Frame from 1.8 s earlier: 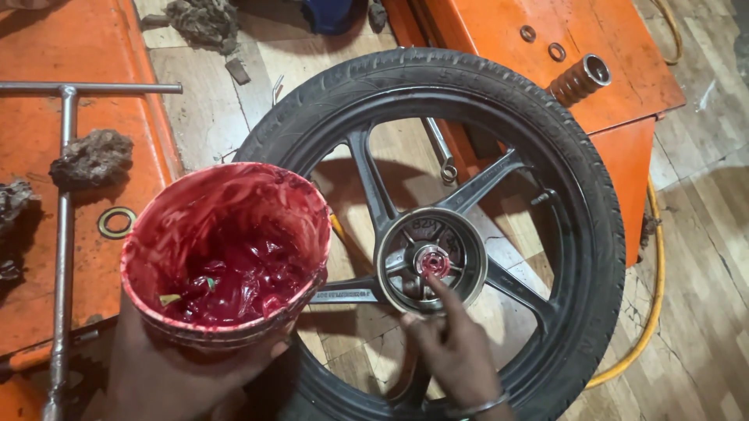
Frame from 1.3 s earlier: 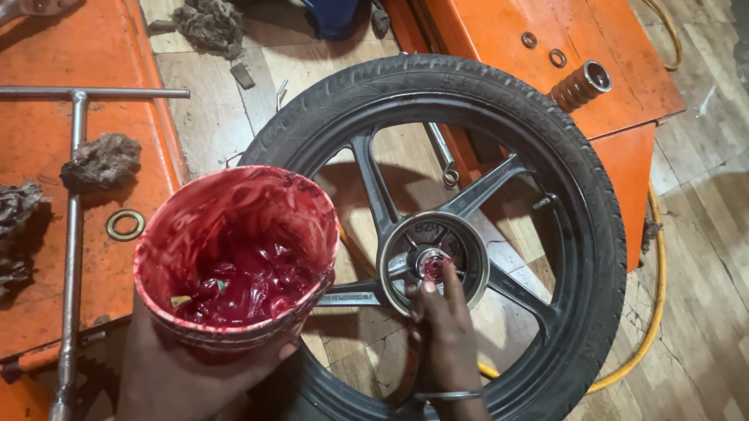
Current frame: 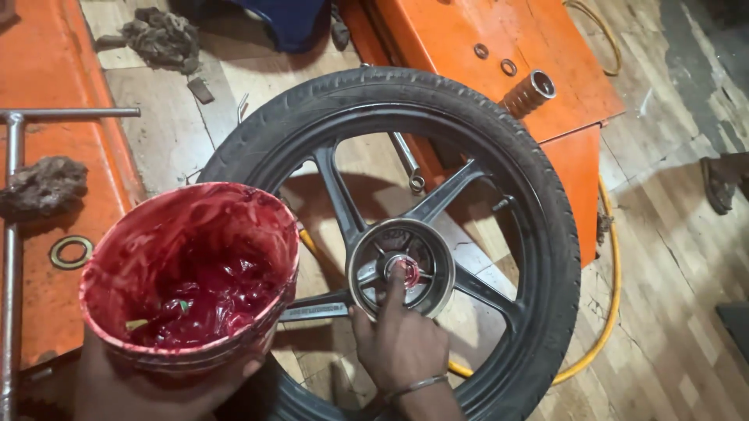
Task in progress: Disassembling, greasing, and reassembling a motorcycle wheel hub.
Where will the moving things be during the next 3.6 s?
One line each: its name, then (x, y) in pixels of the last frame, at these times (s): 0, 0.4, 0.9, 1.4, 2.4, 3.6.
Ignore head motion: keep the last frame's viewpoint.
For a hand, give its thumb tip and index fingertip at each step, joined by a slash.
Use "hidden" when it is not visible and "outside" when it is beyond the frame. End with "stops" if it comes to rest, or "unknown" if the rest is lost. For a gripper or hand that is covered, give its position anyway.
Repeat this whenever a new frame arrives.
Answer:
tub of red grease: (190, 276) (174, 270) (202, 269) (211, 273) (326, 353) (293, 309)
left hand: (254, 359)/(161, 244) (236, 357)/(145, 250) (257, 361)/(155, 252) (261, 366)/(160, 259) (303, 385)/(263, 289) (306, 388)/(239, 258)
right hand: (358, 312)/(407, 257) (375, 326)/(399, 267) (397, 307)/(411, 266) (436, 324)/(417, 277) (410, 401)/(391, 344) (449, 310)/(412, 260)

